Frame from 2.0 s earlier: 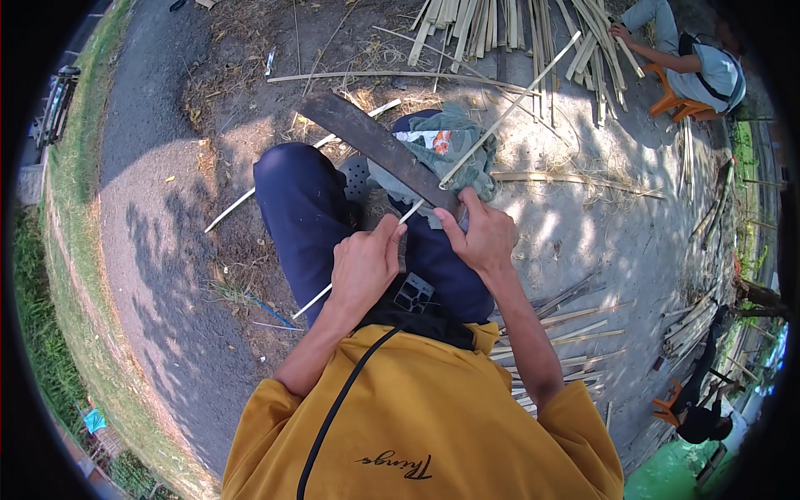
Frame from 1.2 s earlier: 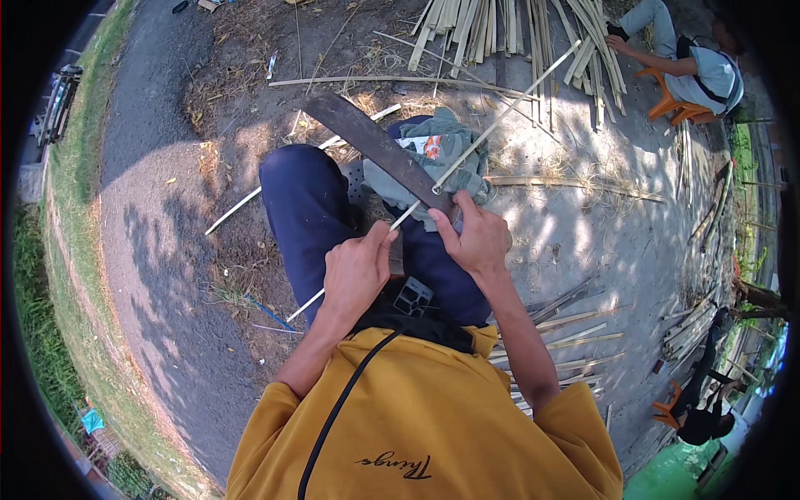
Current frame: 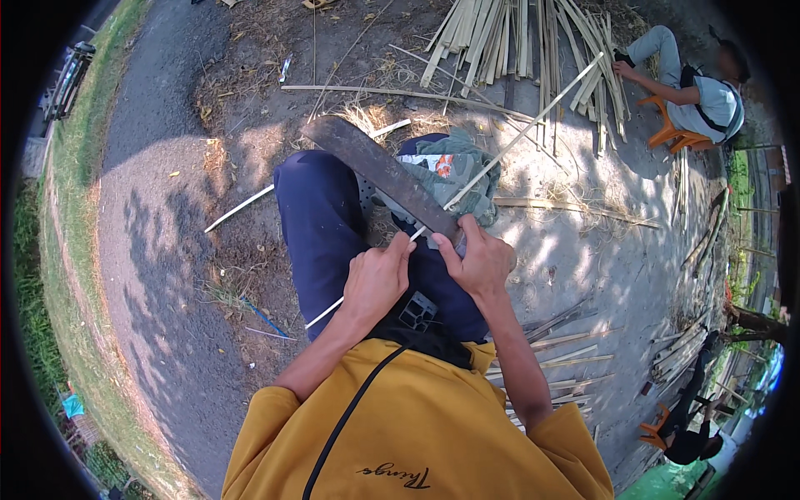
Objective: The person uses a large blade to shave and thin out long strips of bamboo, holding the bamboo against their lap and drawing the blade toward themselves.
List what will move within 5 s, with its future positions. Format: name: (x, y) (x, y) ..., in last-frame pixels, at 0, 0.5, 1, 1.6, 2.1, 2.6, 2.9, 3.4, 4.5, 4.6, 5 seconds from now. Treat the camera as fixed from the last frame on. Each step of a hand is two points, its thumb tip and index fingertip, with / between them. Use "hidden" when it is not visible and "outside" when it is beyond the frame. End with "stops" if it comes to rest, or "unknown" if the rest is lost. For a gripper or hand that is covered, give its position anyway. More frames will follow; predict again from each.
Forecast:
machete with wooden handle: (395, 182) (401, 182) (413, 174) (410, 178) (412, 179) (408, 189) (413, 171) (412, 162) (443, 138) (442, 137) (429, 124)
thin bamboo strip: (422, 231) (412, 236) (410, 245) (421, 230) (432, 224) (432, 224) (431, 207) (431, 190) (444, 175) (437, 172) (415, 144)
left hand: (410, 244)/(402, 246) (360, 280)/(353, 284) (350, 296)/(342, 301) (418, 239)/(404, 223) (431, 232)/(415, 233) (427, 227)/(418, 246) (430, 208)/(420, 230) (439, 188)/(432, 203) (450, 179)/(429, 157) (445, 173)/(425, 153) (434, 151)/(417, 135)
right hand: (435, 233)/(460, 224) (439, 232)/(464, 227) (445, 229)/(469, 223) (442, 231)/(470, 222) (443, 231)/(471, 223) (446, 241)/(470, 226) (453, 222)/(481, 202) (451, 197)/(478, 182) (474, 185)/(499, 180) (466, 182)/(493, 181) (453, 171)/(477, 170)

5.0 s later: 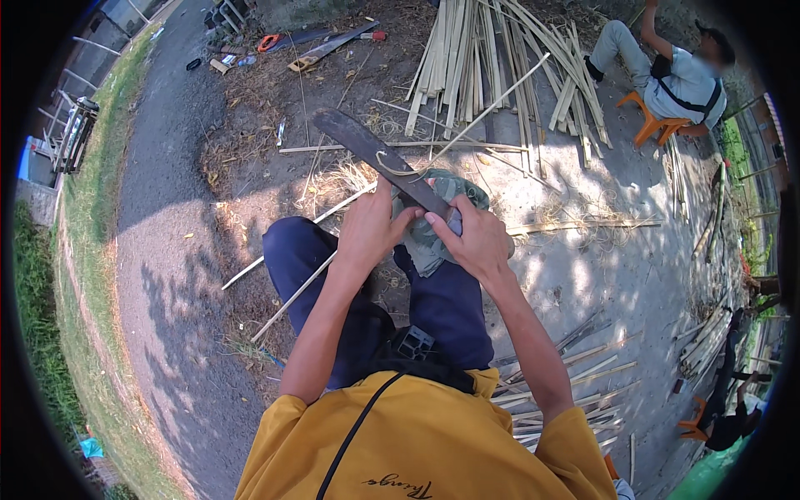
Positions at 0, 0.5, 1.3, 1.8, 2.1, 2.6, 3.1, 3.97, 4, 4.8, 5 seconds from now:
machete with wooden handle: (402, 175) (401, 201) (391, 215) (389, 200) (389, 197) (385, 202) (385, 201) (398, 196) (398, 197) (406, 195) (396, 200)
thin bamboo strip: (392, 195) (421, 236) (407, 246) (416, 244) (404, 247) (394, 256) (385, 276) (382, 264) (388, 261) (374, 277) (381, 280)
left hand: (410, 199)/(394, 187) (421, 237)/(413, 237) (402, 254)/(391, 259) (413, 252)/(401, 260) (394, 261)/(383, 270) (385, 269)/(372, 278) (370, 294)/(359, 304) (406, 248)/(393, 247) (408, 245)/(399, 250) (382, 266)/(374, 288) (394, 258)/(386, 279)
right hand: (429, 214)/(453, 209) (438, 238)/(464, 226) (431, 244)/(456, 231) (431, 241)/(452, 229) (433, 239)/(454, 228) (423, 241)/(444, 231) (426, 240)/(449, 231) (434, 237)/(457, 230) (434, 238)/(457, 230) (436, 237)/(458, 230) (432, 241)/(449, 226)

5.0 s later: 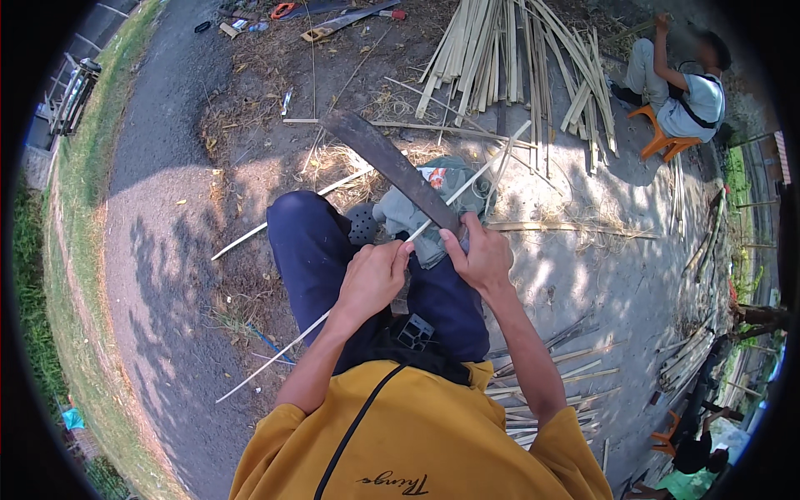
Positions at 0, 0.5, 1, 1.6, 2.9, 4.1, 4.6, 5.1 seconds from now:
machete with wooden handle: (410, 182) (425, 179) (411, 186) (417, 184) (425, 179) (419, 184) (429, 181) (430, 181)
thin bamboo strip: (388, 264) (378, 276) (398, 260) (406, 255) (361, 287) (343, 329) (344, 327) (347, 333)
left hand: (404, 242)/(392, 264) (394, 263)/(382, 281) (412, 244)/(400, 267) (422, 237)/(412, 261) (362, 289)/(356, 301) (326, 336)/(316, 346) (333, 337)/(323, 346) (336, 342)/(331, 356)

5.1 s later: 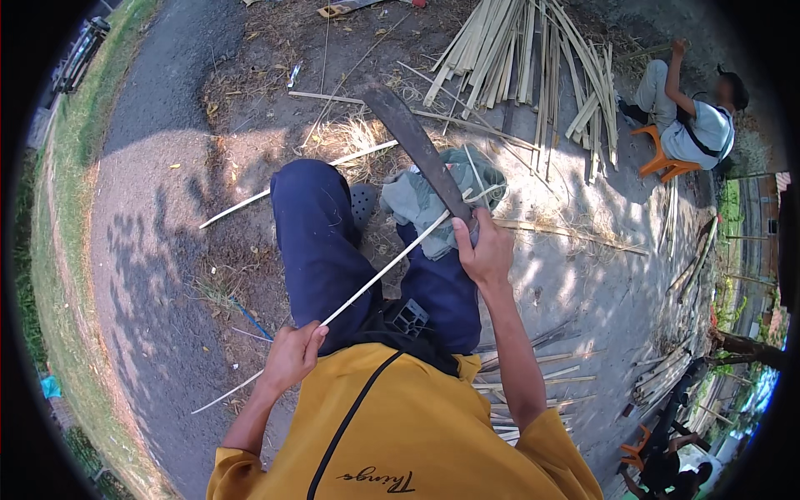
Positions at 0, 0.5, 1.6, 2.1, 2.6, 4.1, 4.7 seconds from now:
machete with wooden handle: (432, 166) (441, 160) (421, 174) (478, 162) (533, 139) (404, 98) (368, 70)
thin bamboo strip: (335, 315) (350, 304) (345, 302) (330, 285) (261, 199) (275, 62) (229, 74)
left hand: (323, 324)/(316, 339) (332, 326)/(320, 346) (342, 305)/(327, 315) (328, 286)/(315, 293) (291, 192)/(283, 187) (331, 72)/(327, 76) (280, 55)/(289, 55)
right hand: (454, 217)/(472, 213) (458, 209)/(471, 209) (449, 223)/(464, 218) (485, 217)/(494, 220) (523, 209)/(532, 210) (402, 142)/(406, 147) (384, 122)/(397, 122)

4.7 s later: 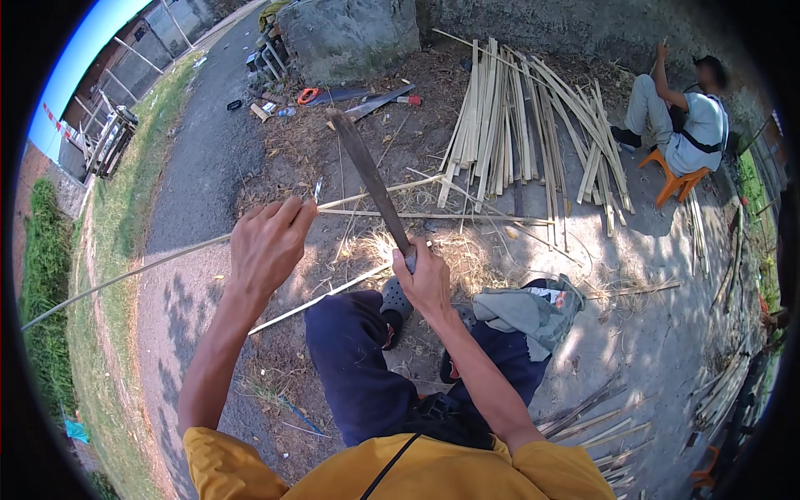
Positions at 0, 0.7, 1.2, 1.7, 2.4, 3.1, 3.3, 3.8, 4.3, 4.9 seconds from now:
machete with wooden handle: (381, 200) (406, 193) (413, 187) (390, 195) (420, 192) (486, 188) (500, 190) (536, 208) (535, 208) (552, 224)
thin bamboo strip: (262, 227) (257, 234) (252, 236) (242, 251) (241, 252) (267, 289) (287, 302) (344, 349) (392, 347) (387, 366)
left hand: (300, 209)/(307, 208) (291, 220)/(295, 221) (284, 225)/(281, 225) (276, 238)/(286, 235) (273, 239)/(274, 241) (253, 290)/(252, 287) (270, 304)/(269, 303) (324, 367)/(311, 357) (453, 303)/(452, 310) (439, 331)/(427, 352)
right hand: (402, 247)/(415, 243) (415, 243)/(425, 242) (415, 242)/(421, 242) (400, 243)/(411, 242) (412, 251)/(425, 247) (453, 244)/(464, 246) (461, 245)/(468, 248) (496, 262)/(503, 256) (493, 262)/(500, 254) (510, 283)/(518, 272)

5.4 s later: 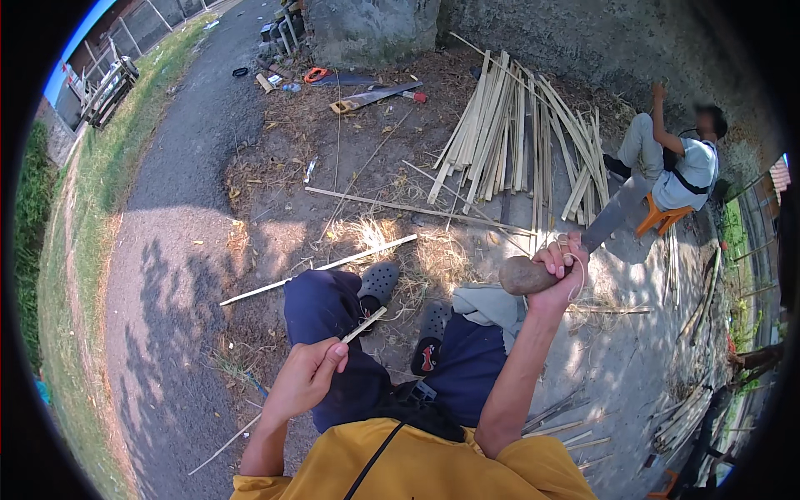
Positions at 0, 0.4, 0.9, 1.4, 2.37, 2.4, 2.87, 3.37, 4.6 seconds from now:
machete with wooden handle: (598, 230) (638, 205) (699, 321) (596, 318) (540, 278) (540, 278) (552, 279) (571, 272) (427, 303)
thin bamboo strip: (305, 372) (258, 345) (251, 300) (338, 302) (371, 341) (371, 341) (376, 356) (377, 361) (431, 330)
left hand: (344, 341)/(337, 364) (279, 324)/(284, 349) (258, 288)/(263, 296) (418, 293)/(413, 286) (439, 327)/(448, 305) (440, 329)/(450, 306) (390, 357)/(375, 324) (358, 371)/(355, 362) (432, 329)/(432, 335)
right hand: (575, 239)/(578, 240) (621, 199)/(619, 208) (674, 307)/(669, 319) (572, 335)/(573, 342) (496, 305)/(502, 305) (495, 305)/(503, 304) (508, 302)/(521, 299) (532, 287)/(543, 286) (452, 351)/(477, 332)

